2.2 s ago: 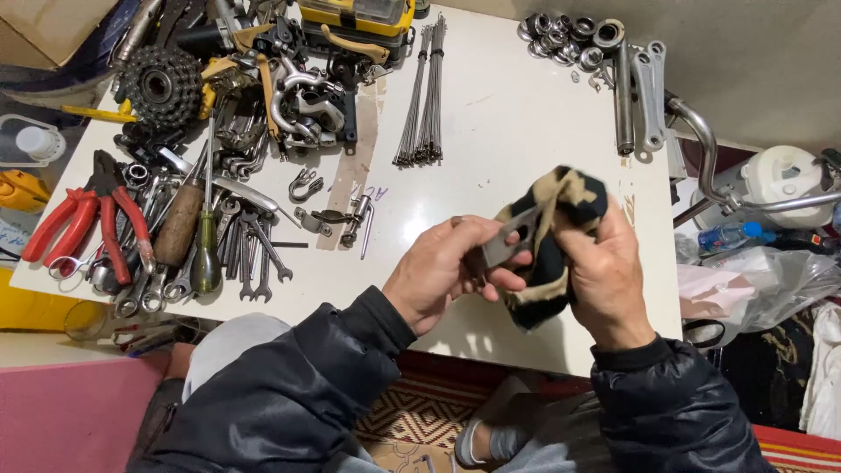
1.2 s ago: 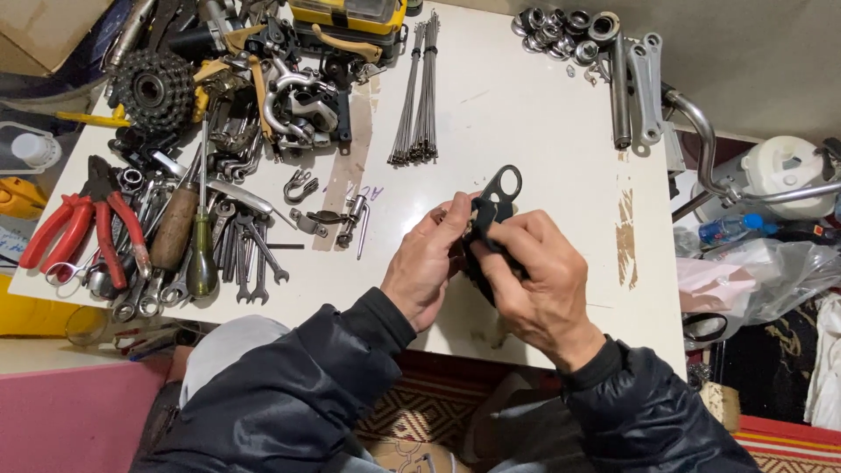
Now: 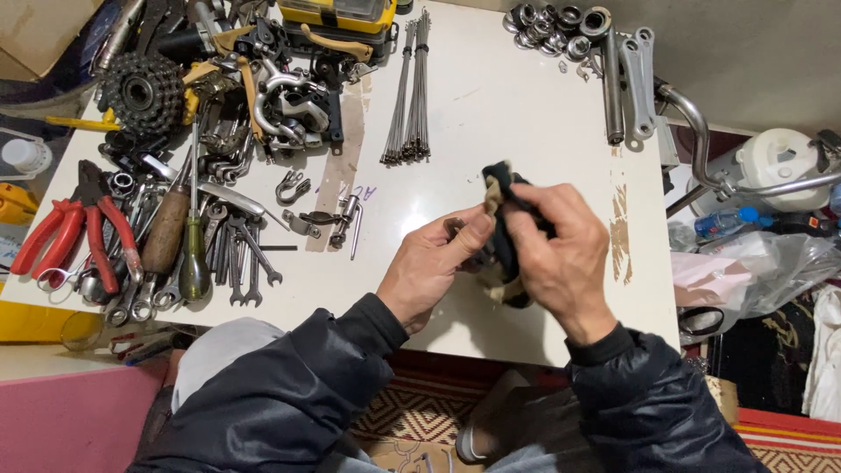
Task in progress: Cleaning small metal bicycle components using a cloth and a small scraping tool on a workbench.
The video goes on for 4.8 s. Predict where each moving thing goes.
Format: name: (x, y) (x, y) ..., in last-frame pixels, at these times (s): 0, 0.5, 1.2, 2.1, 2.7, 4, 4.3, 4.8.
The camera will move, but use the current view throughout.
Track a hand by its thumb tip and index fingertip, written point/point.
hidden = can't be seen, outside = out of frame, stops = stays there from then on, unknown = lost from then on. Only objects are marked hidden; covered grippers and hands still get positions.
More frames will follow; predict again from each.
silver metal bracket: (476, 234) (470, 218) (482, 222) (454, 182) (456, 201) (471, 202) (475, 202) (478, 248)
black and beige cloth: (503, 234) (502, 235) (527, 232) (481, 285) (471, 240) (510, 258) (510, 256) (517, 240)
left hand: (487, 217)/(492, 208) (455, 194)/(475, 199) (469, 200)/(472, 217) (447, 190)/(471, 183) (434, 185)/(479, 242) (469, 207)/(484, 228) (480, 212)/(492, 234) (503, 260)/(507, 264)
right hand: (510, 208)/(509, 191) (506, 214)/(500, 200) (536, 204)/(545, 165) (483, 256)/(489, 237) (472, 234)/(459, 208) (505, 224)/(508, 200) (510, 221)/(515, 205) (510, 225)/(506, 189)

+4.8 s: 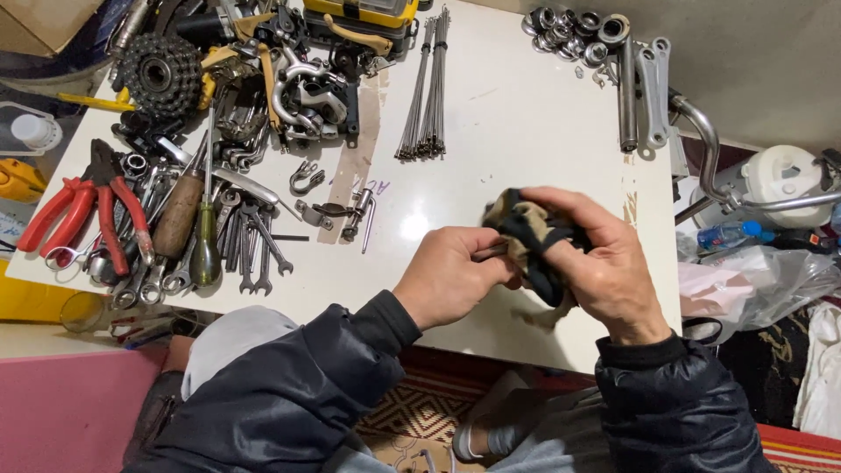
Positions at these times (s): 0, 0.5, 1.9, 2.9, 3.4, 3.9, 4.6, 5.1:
silver metal bracket: (491, 251) (501, 260) (491, 219) (477, 216) (478, 208) (477, 204) (490, 209) (510, 226)
black and beige cloth: (534, 244) (538, 253) (526, 265) (527, 236) (480, 264) (482, 264) (523, 256) (525, 261)
left hand: (516, 264)/(520, 269) (523, 280)/(524, 283) (497, 232)/(503, 243) (458, 189)/(480, 222) (455, 196)/(472, 212) (459, 195)/(474, 228) (497, 242)/(506, 223) (489, 230)/(511, 217)
right hand: (528, 229)/(526, 194) (520, 223)/(518, 204) (519, 253)/(514, 206) (540, 207)/(534, 188) (493, 241)/(482, 224) (497, 241)/(486, 223) (531, 211)/(528, 196) (551, 216)/(543, 204)

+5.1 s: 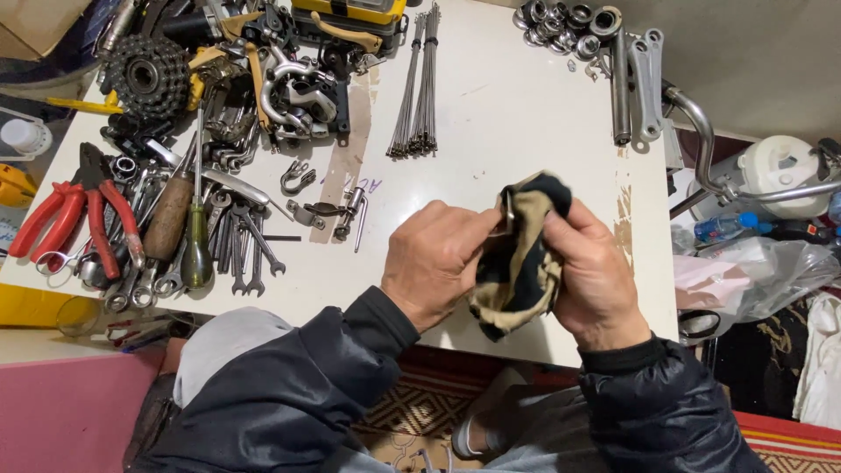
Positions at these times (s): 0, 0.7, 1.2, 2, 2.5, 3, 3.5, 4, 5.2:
silver metal bracket: (505, 223) (509, 231) (511, 237) (497, 226) (481, 211) (477, 204) (477, 212) (475, 212) (462, 230)
black and beige cloth: (520, 258) (522, 273) (526, 258) (538, 244) (513, 261) (520, 264) (515, 246) (533, 238) (512, 245)
left hand: (483, 227)/(505, 214) (496, 230)/(505, 225) (491, 242)/(509, 233) (495, 244)/(490, 252) (478, 210)/(483, 224) (487, 205)/(485, 217) (494, 224)/(478, 241) (478, 213)/(490, 230) (435, 174)/(472, 202)
right hand: (546, 213)/(538, 200) (534, 225)/(526, 195) (554, 199)/(545, 196) (567, 184)/(560, 183) (512, 226)/(508, 206) (521, 227)/(520, 202) (507, 218)/(510, 199) (530, 197)/(544, 188) (510, 223)/(505, 217)

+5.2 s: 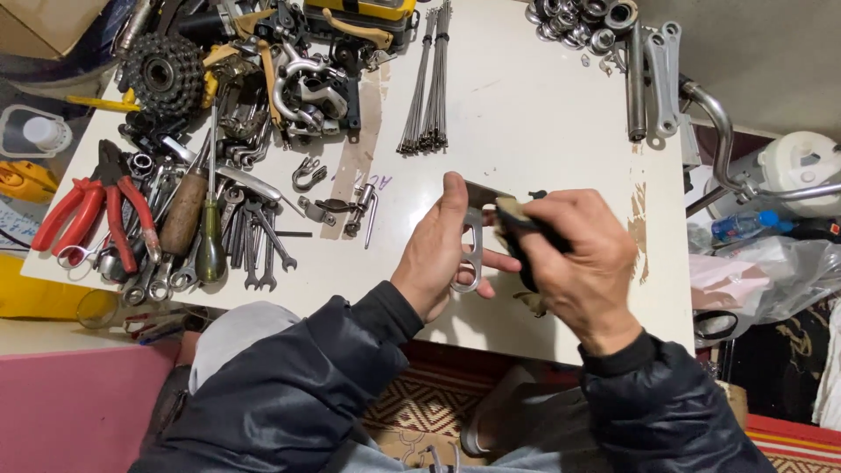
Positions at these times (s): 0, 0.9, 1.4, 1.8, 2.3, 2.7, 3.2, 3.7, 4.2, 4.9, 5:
silver metal bracket: (474, 226) (474, 236) (502, 205) (478, 216) (467, 221) (475, 248) (472, 243) (474, 241) (472, 239) (474, 225) (477, 222)
black and beige cloth: (526, 242) (529, 252) (513, 279) (511, 276) (486, 243) (499, 241) (495, 245) (497, 246) (497, 248) (478, 297) (484, 294)
left hand: (448, 169)/(486, 198) (463, 194)/(484, 228) (503, 206)/(496, 183) (425, 163)/(478, 171) (440, 158)/(476, 186) (471, 173)/(491, 191) (469, 173)/(489, 186) (469, 175)/(493, 184) (471, 177)/(489, 184) (463, 172)/(475, 177) (468, 173)/(480, 178)
right hand: (523, 220)/(519, 213) (516, 224)/(518, 200) (508, 240)/(525, 212) (501, 235)/(512, 214) (480, 238)/(481, 222) (497, 234)/(492, 217) (500, 226)/(493, 208) (505, 220)/(498, 203) (503, 218)/(498, 201) (476, 268)/(465, 256) (480, 260)/(473, 245)

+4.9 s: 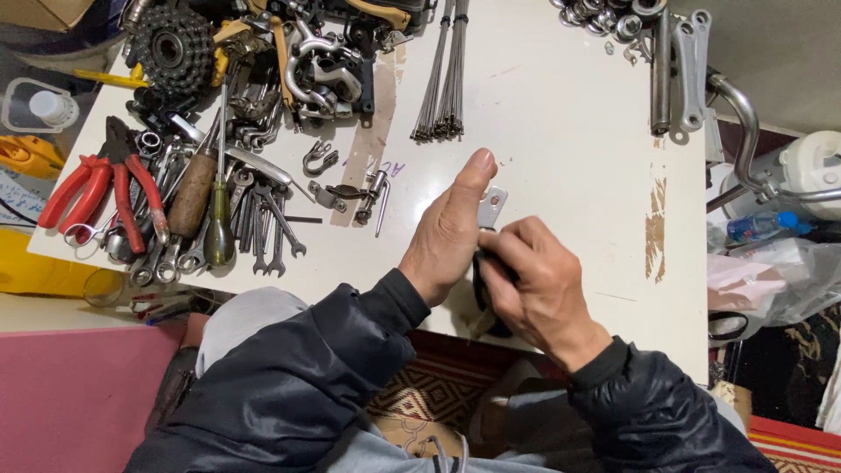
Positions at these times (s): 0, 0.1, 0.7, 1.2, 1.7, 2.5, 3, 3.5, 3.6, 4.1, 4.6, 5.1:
silver metal bracket: (490, 212) (493, 209) (503, 202) (500, 204) (498, 202) (504, 206) (505, 203) (507, 202) (499, 208) (498, 207) (495, 209) (492, 237)
black and beige cloth: (489, 286) (495, 284) (505, 263) (504, 270) (500, 273) (499, 265) (499, 259) (507, 253) (495, 274) (496, 275) (493, 278) (513, 249)
left hand: (483, 155)/(491, 162) (489, 156)/(496, 164) (499, 167)/(505, 164) (497, 163)/(511, 167) (490, 157)/(504, 158) (497, 166)/(510, 165) (493, 165)/(510, 165) (497, 164)/(513, 162) (489, 157)/(505, 155) (486, 156)/(502, 158) (487, 160)/(499, 164) (492, 165)/(508, 165)
right hand: (488, 256)/(478, 244) (493, 249)/(486, 233) (507, 225)/(502, 211) (503, 234)/(494, 220) (497, 238)/(492, 224) (497, 238)/(493, 224) (501, 231)/(498, 218) (507, 228)/(503, 214) (491, 250)/(480, 236) (491, 250)/(480, 235) (487, 251)/(477, 236) (515, 221)/(512, 204)

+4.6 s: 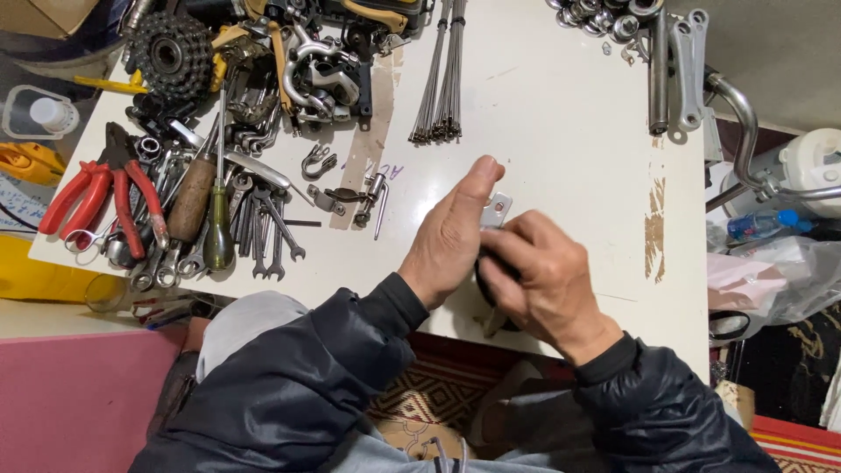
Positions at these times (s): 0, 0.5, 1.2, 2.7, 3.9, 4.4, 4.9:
silver metal bracket: (494, 213) (491, 240) (505, 233) (521, 231) (515, 222) (514, 223) (503, 229)
black and beige cloth: (493, 281) (513, 252) (533, 269) (534, 254) (535, 252) (532, 255) (531, 263)
left hand: (484, 165)/(497, 168) (490, 169)/(507, 168) (463, 162)/(515, 176) (526, 249)/(512, 253) (528, 235)/(525, 233) (521, 240)/(517, 249) (521, 243)/(529, 232)
right hand: (487, 254)/(477, 239) (515, 225)/(511, 208) (531, 221)/(539, 196) (532, 206)/(532, 194) (531, 212)/(532, 203) (533, 214)/(527, 206) (527, 219)/(525, 210)

